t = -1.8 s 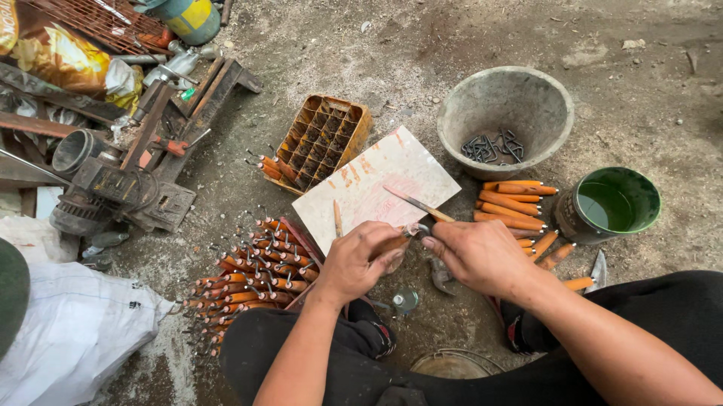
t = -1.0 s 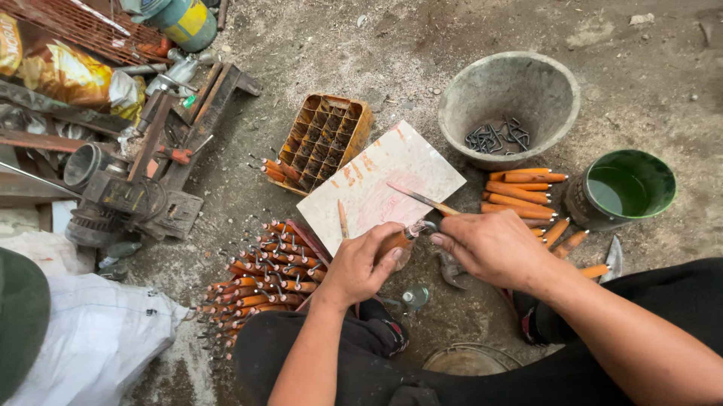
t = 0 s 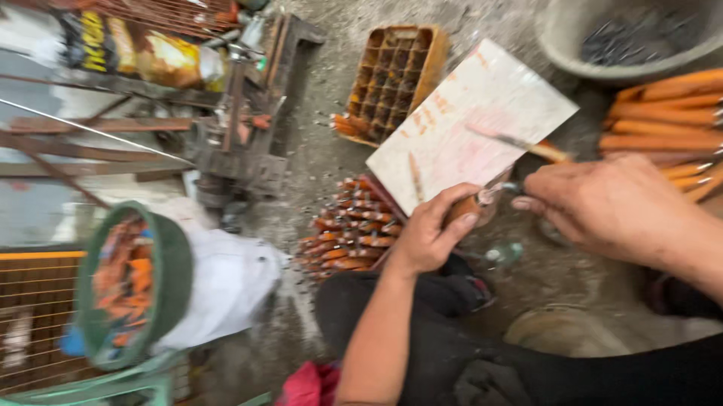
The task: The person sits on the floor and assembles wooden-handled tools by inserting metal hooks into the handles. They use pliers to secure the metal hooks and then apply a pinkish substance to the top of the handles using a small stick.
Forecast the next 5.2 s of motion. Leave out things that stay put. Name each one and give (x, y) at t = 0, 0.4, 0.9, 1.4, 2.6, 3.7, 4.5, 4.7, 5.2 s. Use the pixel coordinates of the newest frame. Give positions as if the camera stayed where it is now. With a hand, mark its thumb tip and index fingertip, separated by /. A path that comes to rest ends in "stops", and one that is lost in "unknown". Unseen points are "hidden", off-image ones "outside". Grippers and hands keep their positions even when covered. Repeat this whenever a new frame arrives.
orange wooden handle with metal ferrule: (464, 210) (461, 207) (407, 192) (364, 174) (410, 158) (471, 138) (488, 153) stops
bent metal hook: (505, 187) (508, 174) (508, 129) (491, 159) (469, 155) (544, 107) (560, 123) (555, 127) (545, 139)
left hand: (473, 219)/(475, 191) (466, 212)/(480, 185) (416, 190)/(414, 178) (374, 175)/(353, 162) (431, 159)/(413, 142) (498, 140)/(478, 118) (507, 166)/(501, 136) (509, 165)/(499, 139) (512, 168)/(504, 143)
right hand: (533, 208)/(549, 195) (543, 182)/(549, 172) (530, 132)/(539, 148) (507, 162)/(509, 172) (492, 137)/(500, 168) (578, 122)/(574, 149) (590, 139)/(630, 131) (576, 150)/(614, 145) (555, 163)/(592, 158)

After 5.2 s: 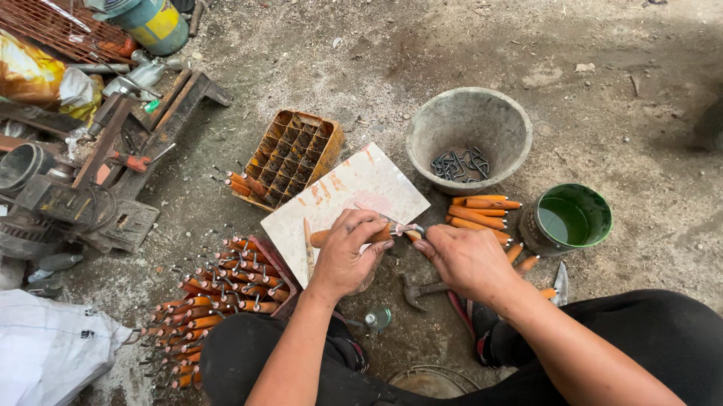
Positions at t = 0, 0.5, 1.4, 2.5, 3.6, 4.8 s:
orange wooden handle with metal ferrule: (371, 233) (375, 239) (379, 265) (379, 252) (377, 248) (357, 236)
bent metal hook: (412, 228) (411, 235) (412, 248) (418, 245) (425, 241) (409, 217)
left hand: (389, 246)/(385, 226) (390, 252)/(388, 231) (382, 250)/(392, 244) (391, 264)/(394, 242) (386, 260)/(388, 238) (370, 251)/(367, 225)
right hand: (417, 247)/(441, 247) (413, 254)/(435, 253) (426, 262)/(436, 252) (438, 259)/(448, 253) (458, 251)/(454, 240) (440, 226)/(438, 244)

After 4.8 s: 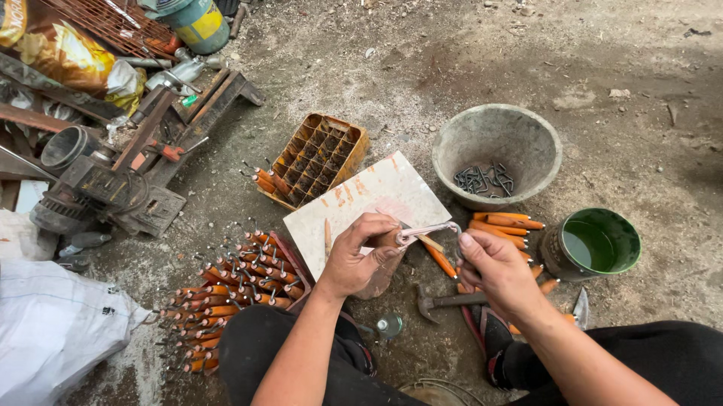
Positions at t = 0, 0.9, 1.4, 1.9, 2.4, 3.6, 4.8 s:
orange wooden handle with metal ferrule: (384, 240) (377, 231) (386, 234) (386, 232) (383, 231) (402, 250) (404, 257)
bent metal hook: (435, 228) (418, 244) (429, 230) (432, 223) (436, 221) (442, 242) (432, 254)
left hand: (396, 256)/(395, 231) (395, 241)/(387, 219) (407, 243)/(393, 222) (407, 241)/(395, 222) (402, 239)/(389, 219) (411, 265)/(409, 242) (415, 270)/(413, 248)
right hand: (467, 239)/(462, 257) (448, 253)/(444, 270) (449, 239)/(444, 264) (450, 243)/(441, 263) (457, 239)/(453, 259) (459, 261)/(476, 260) (439, 269)/(450, 261)

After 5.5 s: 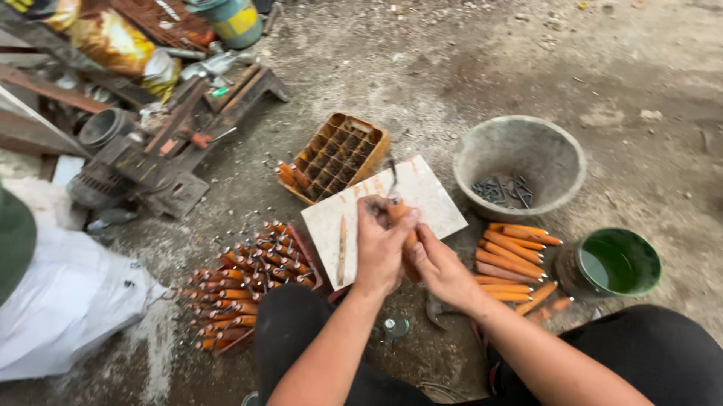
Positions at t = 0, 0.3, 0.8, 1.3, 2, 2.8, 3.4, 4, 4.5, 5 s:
orange wooden handle with metal ferrule: (403, 229) (401, 232) (387, 241) (383, 244) (371, 230) (364, 221) (364, 225) (349, 237) (345, 237) (332, 240)
bent metal hook: (393, 178) (382, 175) (361, 179) (354, 179) (345, 180) (342, 180) (341, 175) (336, 200) (333, 202) (319, 208)
pink-tipped spatula knife with wooden handle: (428, 239) (428, 239) (428, 239) (428, 239) (428, 239) (428, 239) (428, 239) (423, 239) (423, 236) (418, 251)
left hand: (412, 216)/(387, 204) (405, 221)/(369, 199) (390, 219)/(346, 179) (348, 206)/(331, 186) (390, 217)/(357, 180) (385, 217)/(360, 187) (386, 213)/(336, 178) (372, 227)/(343, 197) (365, 229)/(338, 201) (351, 230)/(322, 204)
right hand: (410, 244)/(413, 218) (406, 235)/(386, 240) (393, 241)/(375, 246) (402, 225)/(374, 250) (400, 232)/(370, 258) (389, 233)/(374, 270) (393, 227)/(366, 260) (428, 248)/(435, 237) (433, 246)/(435, 241) (434, 264)/(431, 260)

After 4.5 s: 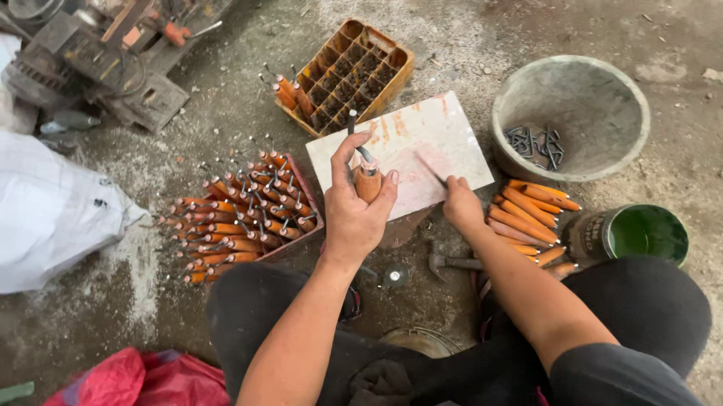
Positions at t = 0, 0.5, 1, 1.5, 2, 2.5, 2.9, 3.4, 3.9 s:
orange wooden handle with metal ferrule: (367, 184) (349, 184) (347, 198) (368, 203) (378, 195) (385, 189) (375, 181) (378, 170) (398, 176)
bent metal hook: (357, 136) (336, 141) (336, 156) (364, 163) (376, 152) (385, 147) (369, 132) (370, 119) (396, 125)
pink-tipped spatula knife with wooden handle: (439, 179) (431, 196) (423, 176) (436, 209) (455, 202) (465, 177) (446, 198) (451, 214) (451, 214)
left hand: (393, 178)/(364, 136) (373, 175)/(342, 137) (373, 191)/(345, 157) (394, 198)/(374, 163) (404, 194)/(387, 153) (410, 187)/(394, 148) (402, 177)/(379, 135) (407, 165)/(379, 123) (430, 169)/(407, 125)
right hand: (447, 191)/(450, 186) (445, 211)/(443, 207) (438, 190)/(433, 182) (453, 216)/(445, 197) (469, 216)/(465, 194) (475, 193)/(462, 179) (456, 200)/(456, 197) (400, 253)/(401, 249) (379, 401)/(381, 387)

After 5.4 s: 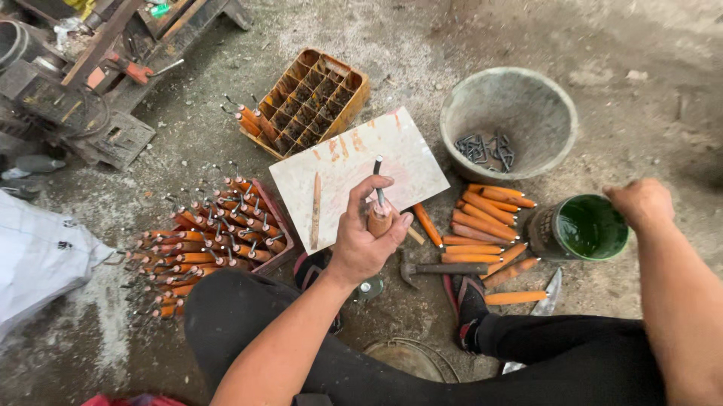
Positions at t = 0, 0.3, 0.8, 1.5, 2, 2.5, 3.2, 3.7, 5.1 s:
orange wooden handle with metal ferrule: (380, 220) (390, 222) (397, 228) (402, 227) (400, 227) (396, 223) (392, 222) (392, 223) (384, 217)
bent metal hook: (377, 180) (389, 183) (402, 189) (405, 188) (407, 190) (399, 184) (395, 186) (395, 187) (384, 178)
left hand: (408, 221)/(388, 181) (418, 221)/(398, 182) (424, 233)/(412, 189) (428, 233)/(416, 188) (422, 234)/(413, 187) (423, 226)/(408, 184) (416, 228)/(399, 184) (417, 221)/(401, 184) (408, 215)/(391, 177)
right hand: (604, 183)/(625, 194) (475, 219)/(469, 199) (407, 233)/(415, 217) (416, 218)/(421, 214) (417, 221)/(424, 215) (427, 220)/(429, 215) (404, 247)/(407, 208) (417, 235)/(422, 214) (413, 236)/(430, 236)

